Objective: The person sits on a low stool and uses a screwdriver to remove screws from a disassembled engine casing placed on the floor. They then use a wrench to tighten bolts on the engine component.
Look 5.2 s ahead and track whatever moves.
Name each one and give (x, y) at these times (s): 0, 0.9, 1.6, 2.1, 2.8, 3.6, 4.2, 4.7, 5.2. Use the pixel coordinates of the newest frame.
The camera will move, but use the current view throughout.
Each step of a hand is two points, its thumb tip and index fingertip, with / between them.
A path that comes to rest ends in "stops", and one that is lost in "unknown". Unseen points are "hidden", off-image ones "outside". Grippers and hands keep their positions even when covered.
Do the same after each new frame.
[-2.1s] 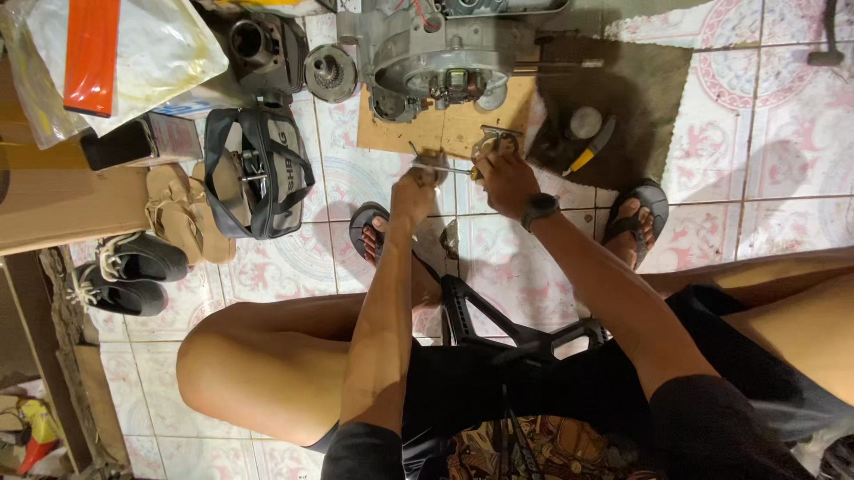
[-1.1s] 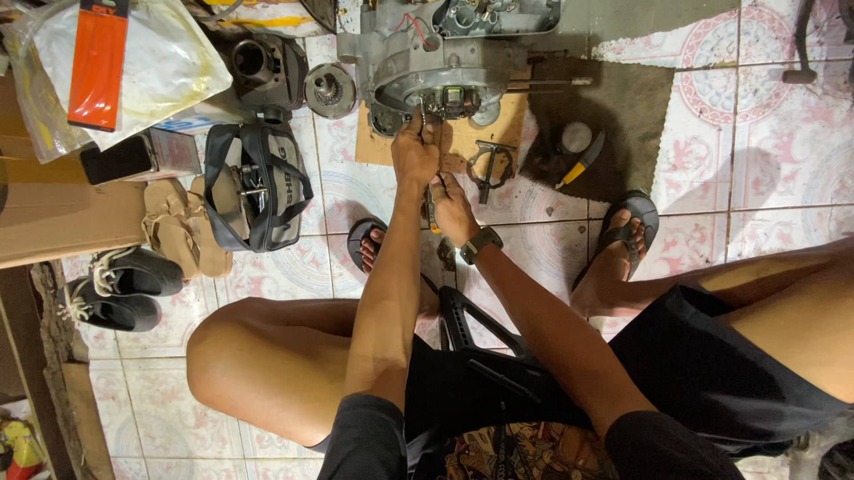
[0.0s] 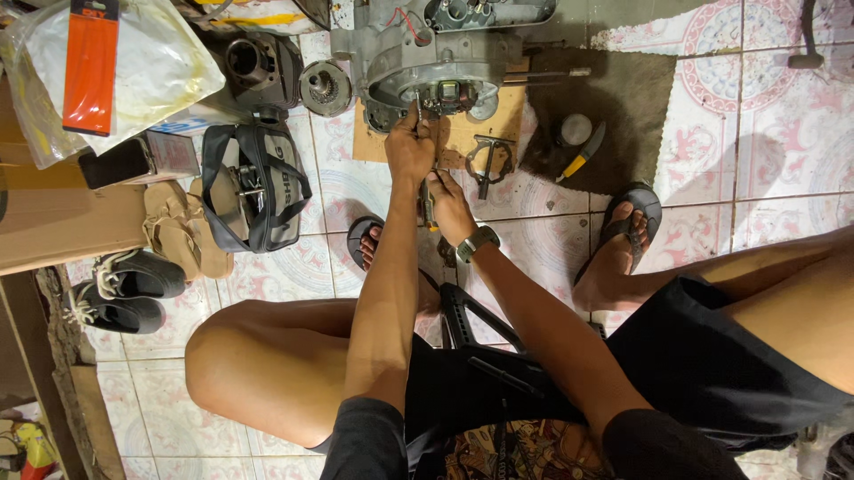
left hand: (420, 124)/(417, 103) (426, 122)/(416, 119) (432, 121)/(422, 121) (430, 119)/(417, 119) (426, 117)/(430, 120) (427, 118)/(430, 122) (431, 114)/(432, 117) (416, 108)/(417, 110) (423, 95)/(425, 104)
right hand: (432, 173)/(424, 175) (420, 172)/(420, 173) (414, 172)/(415, 167) (413, 153)/(419, 163) (419, 153)/(423, 167) (424, 156)/(425, 168) (424, 155)/(423, 165) (421, 155)/(423, 161) (421, 152)/(424, 158)

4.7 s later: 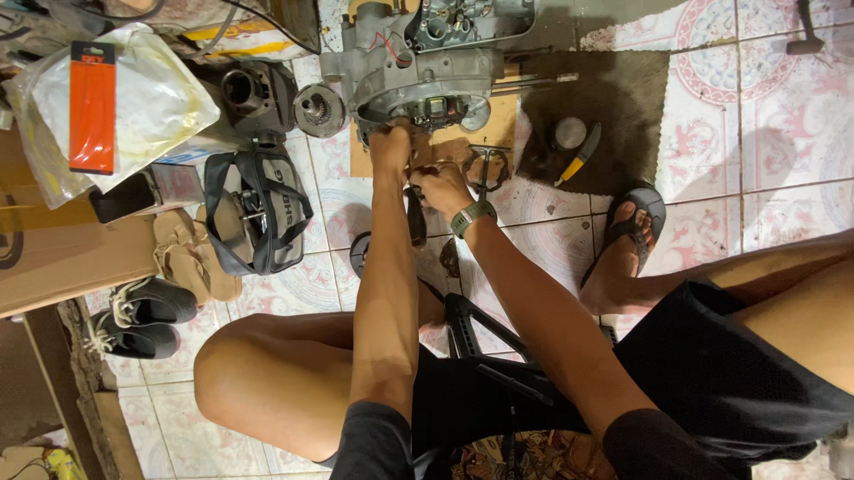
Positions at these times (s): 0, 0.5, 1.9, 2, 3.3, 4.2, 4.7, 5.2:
long screwdriver with black and yellow handle: (411, 189) (414, 187) (417, 189) (417, 189) (415, 190) (519, 196) (521, 203) (507, 206)
left hand: (403, 127)/(406, 128) (409, 114)/(412, 122) (409, 121)/(412, 123) (411, 120)/(412, 123) (412, 115)/(412, 122) (424, 151)/(430, 161) (522, 163)/(516, 163) (497, 154)/(491, 163)
right hand: (410, 173)/(413, 179) (410, 170)/(414, 175) (414, 175)/(413, 178) (415, 174)/(415, 176) (411, 179)/(411, 178) (509, 193)/(518, 177) (517, 207)/(518, 199) (504, 208)/(504, 204)

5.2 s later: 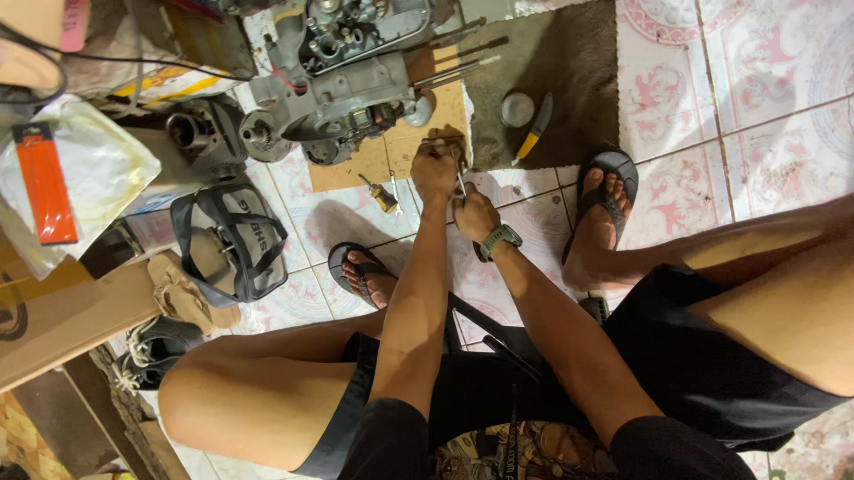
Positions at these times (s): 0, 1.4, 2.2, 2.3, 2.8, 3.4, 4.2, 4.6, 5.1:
long screwdriver with black and yellow handle: (464, 195) (407, 181) (400, 187) (393, 186) (396, 178) (399, 178) (402, 185) stops
left hand: (444, 143)/(442, 152) (385, 120)/(391, 126) (386, 120)/(383, 127) (365, 121)/(363, 131) (297, 99)/(287, 73) (394, 135)/(388, 142) (399, 141)/(406, 140) (393, 138)/(396, 138) (392, 134)/(391, 136)
right hand: (459, 197)/(463, 192) (394, 161)/(394, 181) (382, 174)/(387, 191) (385, 173)/(388, 196) (390, 165)/(389, 196) (398, 179)/(399, 189) (384, 201)/(392, 196) (395, 178)/(394, 189) (402, 165)/(402, 180)

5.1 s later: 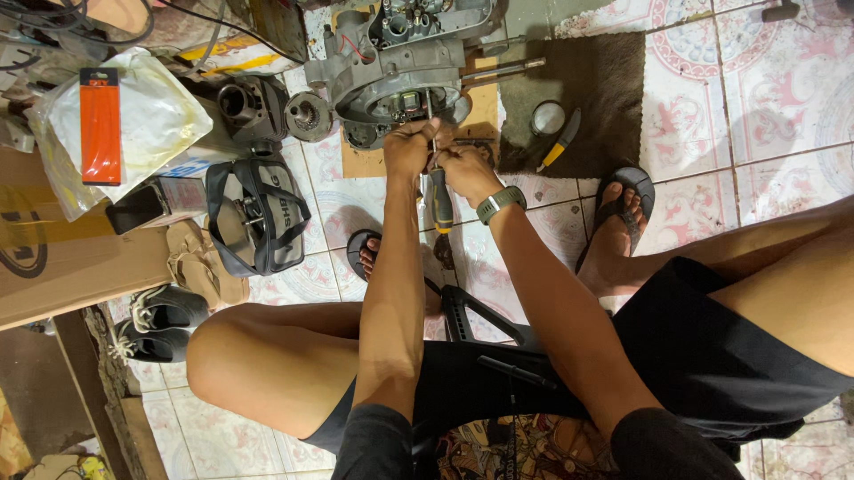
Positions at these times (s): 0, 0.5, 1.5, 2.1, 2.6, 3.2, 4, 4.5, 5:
long screwdriver with black and yellow handle: (436, 169) (437, 167) (438, 163) (440, 165) (444, 168) (471, 177) (461, 155) (508, 169) (421, 135)
round stator coil plate with wires: (411, 104) (411, 104) (416, 100) (418, 102) (418, 109) (426, 128) (422, 148) (449, 172) (434, 190)
left hand: (434, 120)/(432, 124) (438, 114)/(441, 120) (396, 77)/(407, 122) (404, 95)/(421, 117) (409, 96)/(425, 120) (415, 112)/(430, 132) (420, 142)/(423, 159) (444, 165)/(437, 181) (445, 175)/(428, 183)
right hand: (440, 150)/(437, 165) (431, 152)/(428, 165) (429, 147)/(429, 153) (439, 145)/(437, 156) (441, 149)/(441, 163) (457, 175)/(457, 193) (438, 146)/(447, 148) (488, 152)/(494, 155) (404, 136)/(414, 144)

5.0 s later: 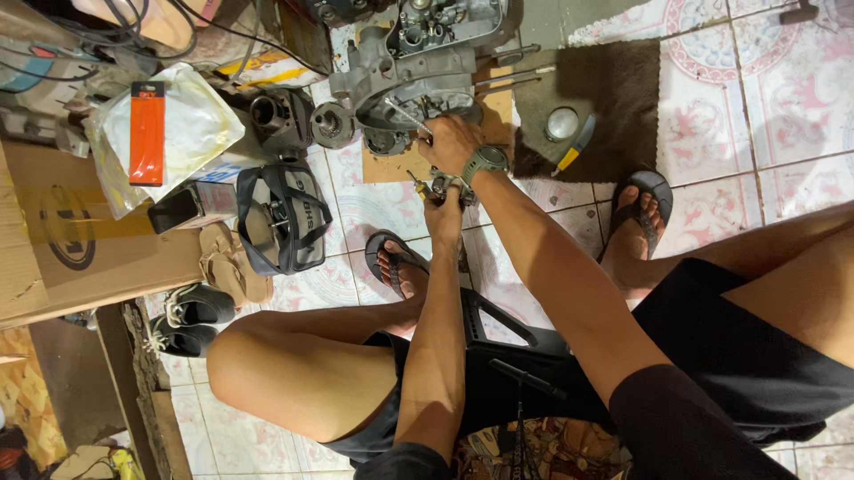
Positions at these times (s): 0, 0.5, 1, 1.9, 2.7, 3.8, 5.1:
long screwdriver with black and yellow handle: (438, 136) (451, 164) (621, 104) (704, 72) (552, 150) (482, 183) (467, 158)
round stator coil plate with wires: (451, 191) (462, 209) (535, 137) (605, 77) stops
left hand: (461, 175)/(445, 184) (465, 203)/(451, 217) (569, 138)/(529, 136) (649, 59)/(584, 56) (531, 135)/(530, 136) (435, 139)/(440, 135) (444, 96)/(449, 93)
right hand: (422, 138)/(431, 145) (437, 162)/(449, 171) (585, 88)/(586, 83) (683, 47)/(674, 63) (535, 143)/(530, 150) (472, 180)/(470, 174) (460, 147)/(452, 137)

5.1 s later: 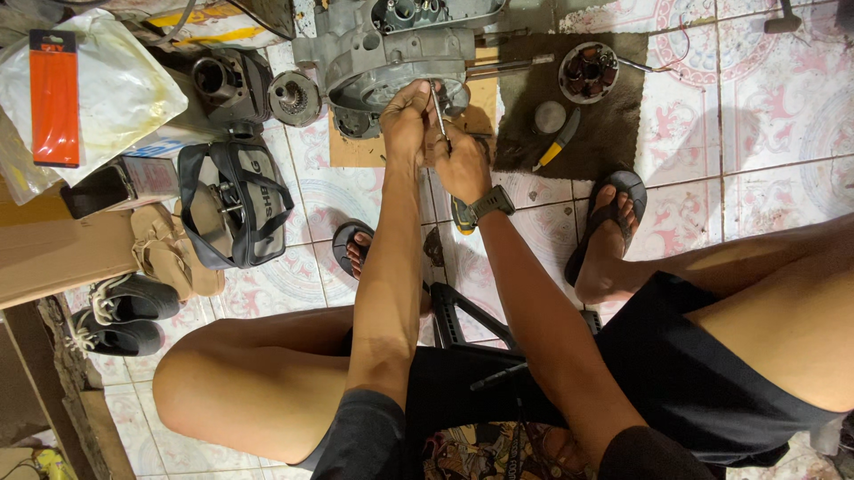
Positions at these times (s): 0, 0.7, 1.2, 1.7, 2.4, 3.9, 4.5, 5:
long screwdriver with black and yellow handle: (448, 156) (440, 161) (439, 165) (443, 165) (442, 164) (493, 189) (454, 176) (434, 167)
left hand: (427, 84)/(431, 81) (425, 80)/(423, 82) (430, 92)/(445, 99) (443, 89)/(437, 100) (426, 106)/(435, 128) (457, 141)/(462, 133) (408, 140)/(415, 136) (387, 124)/(391, 123)
right hand: (443, 145)/(433, 131) (434, 136)/(429, 125) (439, 128)/(426, 140) (438, 133)/(429, 134) (431, 126)/(422, 145) (488, 181)/(484, 185) (449, 177)/(452, 179) (425, 168)/(429, 170)

